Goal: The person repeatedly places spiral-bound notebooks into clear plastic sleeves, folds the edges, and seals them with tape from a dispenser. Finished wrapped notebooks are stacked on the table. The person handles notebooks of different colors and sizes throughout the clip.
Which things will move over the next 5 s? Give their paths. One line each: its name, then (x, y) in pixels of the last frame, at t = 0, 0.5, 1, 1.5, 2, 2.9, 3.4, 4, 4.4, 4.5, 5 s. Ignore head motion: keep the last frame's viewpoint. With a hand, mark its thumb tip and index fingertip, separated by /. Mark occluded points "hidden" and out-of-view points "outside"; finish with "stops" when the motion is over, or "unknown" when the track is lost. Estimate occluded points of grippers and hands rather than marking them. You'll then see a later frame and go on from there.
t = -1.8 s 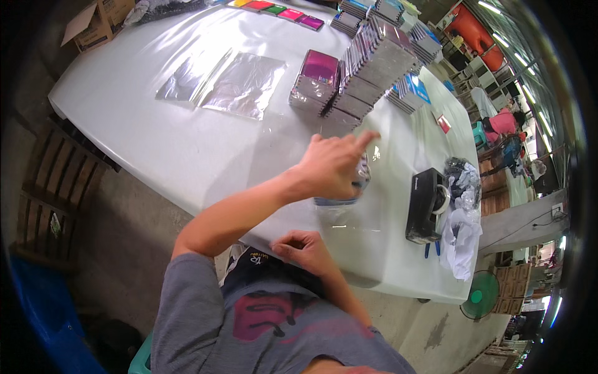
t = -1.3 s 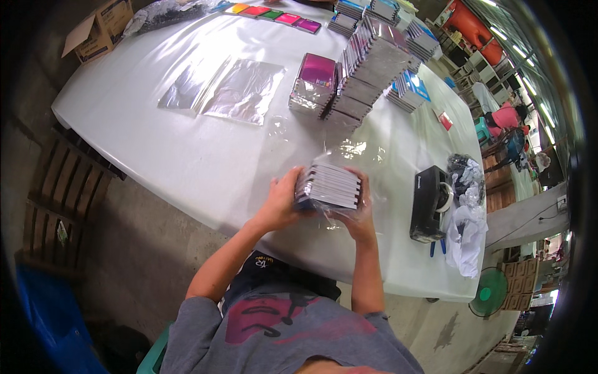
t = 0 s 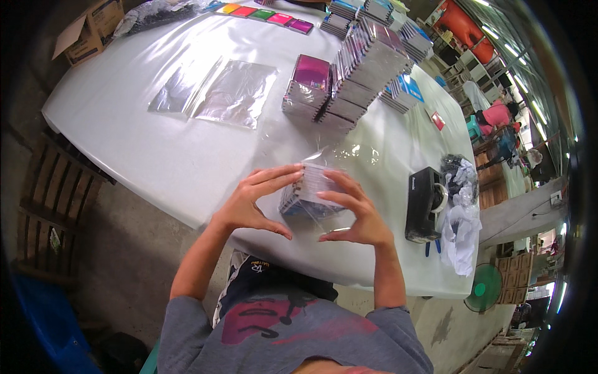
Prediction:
left hand: (291, 237)/(300, 176) (286, 229)/(304, 187) (288, 223)/(329, 192) (283, 221)/(327, 190) (283, 219)/(328, 190) (263, 218)/(323, 200) (260, 212)/(324, 199) (267, 212)/(327, 205) (269, 210)/(328, 200) (267, 210)/(327, 200) (277, 218)/(329, 199)
right hand: (322, 233)/(326, 197) (328, 236)/(322, 201) (359, 223)/(355, 193) (343, 141)/(340, 132) (331, 150)/(326, 146) (433, 225)/(427, 231) (437, 237)/(431, 235) (428, 240)/(429, 228) (322, 175)/(326, 119) (321, 177)/(327, 119) (344, 209)/(346, 181)

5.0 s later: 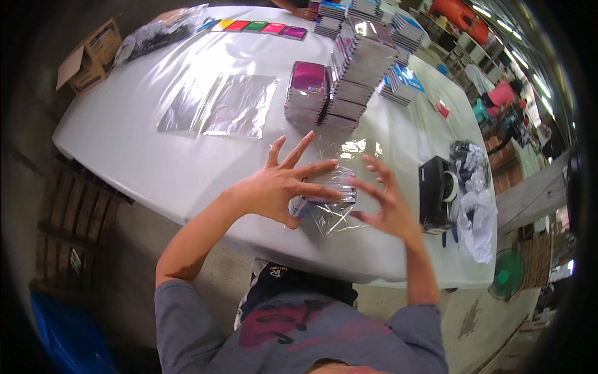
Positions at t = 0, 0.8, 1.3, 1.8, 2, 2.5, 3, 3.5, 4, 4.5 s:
left hand: (290, 221)/(338, 198) (343, 180)/(347, 170) (336, 187)/(305, 127) (336, 185)/(314, 132) (336, 183)/(316, 137) (336, 159)/(327, 153) (328, 170)/(328, 163) (325, 200)/(325, 132) (317, 203)/(331, 192) (311, 201)/(328, 192)
right hand: (355, 207)/(352, 179) (328, 191)/(372, 135) (348, 172)/(352, 137) (349, 146)/(347, 140) (363, 140)/(366, 101) (336, 172)/(337, 165) (335, 172)/(335, 165) (338, 180)/(334, 171) (355, 226)/(341, 207) (457, 220)/(455, 222)

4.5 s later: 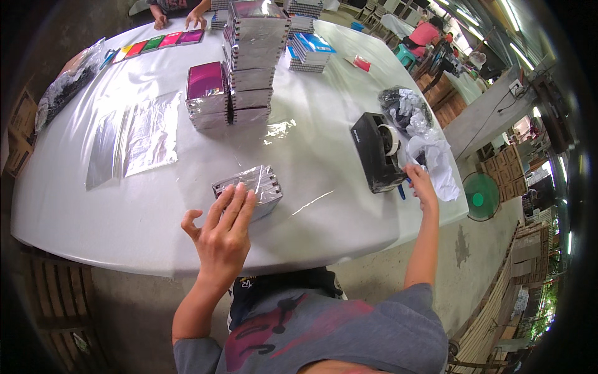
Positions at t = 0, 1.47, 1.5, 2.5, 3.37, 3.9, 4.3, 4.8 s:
plastic-wrapped bundle of spiral notebooks: (249, 192) (247, 195) (246, 196) (245, 194) (248, 194) (181, 59) (202, 69) (200, 73)
left hand: (237, 212)/(250, 196) (241, 216)/(254, 196) (242, 217)/(254, 197) (247, 219)/(250, 190) (252, 211)/(246, 173) (174, 90)/(178, 46) (210, 97)/(204, 63) (195, 84)/(184, 78)
right hand: (405, 167)/(404, 169) (409, 194)/(408, 190) (407, 193)/(405, 188) (259, 201)/(250, 216) (265, 222)/(280, 224) (276, 249)/(276, 223) stops

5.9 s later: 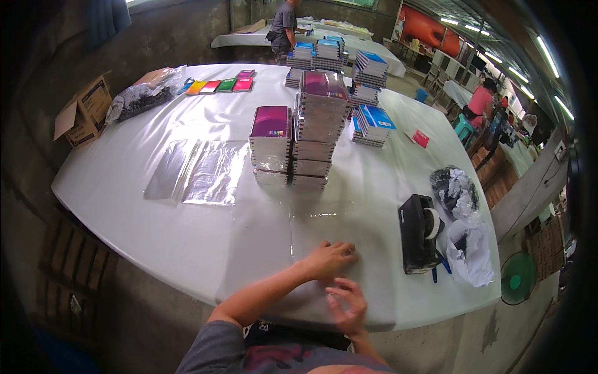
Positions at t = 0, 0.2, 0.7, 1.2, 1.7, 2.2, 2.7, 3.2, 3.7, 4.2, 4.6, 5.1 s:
stack of blue spiral notebooks: (376, 121) (376, 121) (376, 121) (382, 124) (392, 128) (390, 140) (390, 196) (311, 245) (314, 247) (297, 254) (301, 257) (303, 257)
left hand: (341, 277)/(355, 258) (342, 281)/(357, 260) (346, 283)/(364, 261) (347, 286)/(364, 263) (350, 285)/(365, 263) (351, 282)/(368, 261) (326, 210)/(317, 174) (295, 266)/(320, 215) (323, 268)/(293, 227) (306, 275)/(280, 243) (310, 277)/(280, 246) (270, 265)/(248, 245)
right hand: (329, 298)/(330, 288) (366, 249)/(365, 240) (386, 149)/(377, 160) (387, 122)/(377, 134) (386, 122)/(382, 131) (404, 142)/(402, 149) (424, 204)/(419, 188) (322, 263)/(313, 218) (298, 266)/(322, 231) (287, 274)/(312, 232) (295, 276)/(322, 237) (297, 276)/(307, 249)

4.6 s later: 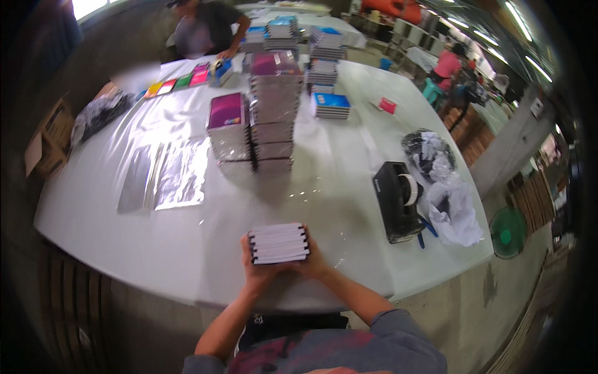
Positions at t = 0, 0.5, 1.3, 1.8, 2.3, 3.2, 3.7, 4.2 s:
stack of blue spiral notebooks: (278, 244) (284, 242) (283, 244) (282, 243) (294, 243) (264, 234) stops
clear plastic wrapping sheet: (280, 238) (272, 233) (274, 234) (273, 232) (273, 234) (266, 240) (281, 235) (282, 238)
left hand: (294, 262)/(259, 235) (253, 256)/(228, 239) (252, 249)/(231, 221) (224, 265)/(214, 227) (219, 269)/(205, 225) (227, 272)/(213, 226) (271, 255)/(252, 206) (274, 250)/(255, 203)
right hand: (279, 263)/(299, 220) (281, 263)/(287, 233) (278, 263)/(286, 235) (275, 264)/(287, 233) (289, 262)/(296, 236) (273, 238)/(275, 229) (269, 240)/(272, 234) (265, 243)/(266, 233)

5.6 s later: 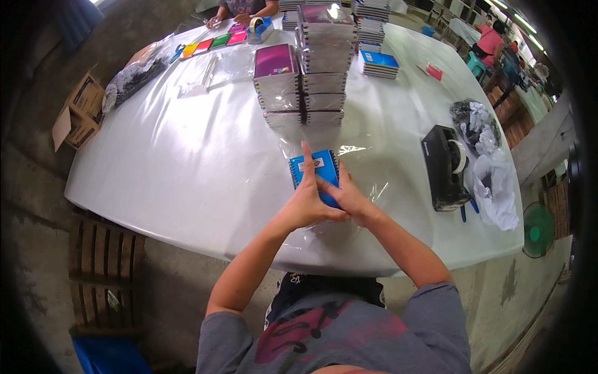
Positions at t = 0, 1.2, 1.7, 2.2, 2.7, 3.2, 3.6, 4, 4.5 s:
clear plastic wrapping sheet: (327, 192) (336, 196) (341, 198) (341, 189) (333, 190) (336, 188) (342, 194) (338, 189) (330, 188)
left hand: (343, 213)/(299, 143) (307, 204)/(306, 176) (306, 202)/(305, 177) (309, 203)/(307, 176) (309, 199)/(332, 160) (308, 195)/(336, 169) (316, 199)/(334, 165) (318, 195)/(338, 165) (319, 189)/(338, 166)
right hand: (316, 182)/(343, 162) (315, 192)/(338, 170) (357, 197)/(379, 171) (368, 183)/(374, 171) (336, 186)/(344, 153) (341, 181)/(357, 153) (396, 179)/(394, 172) (336, 140)/(339, 119) (350, 164)/(325, 125)

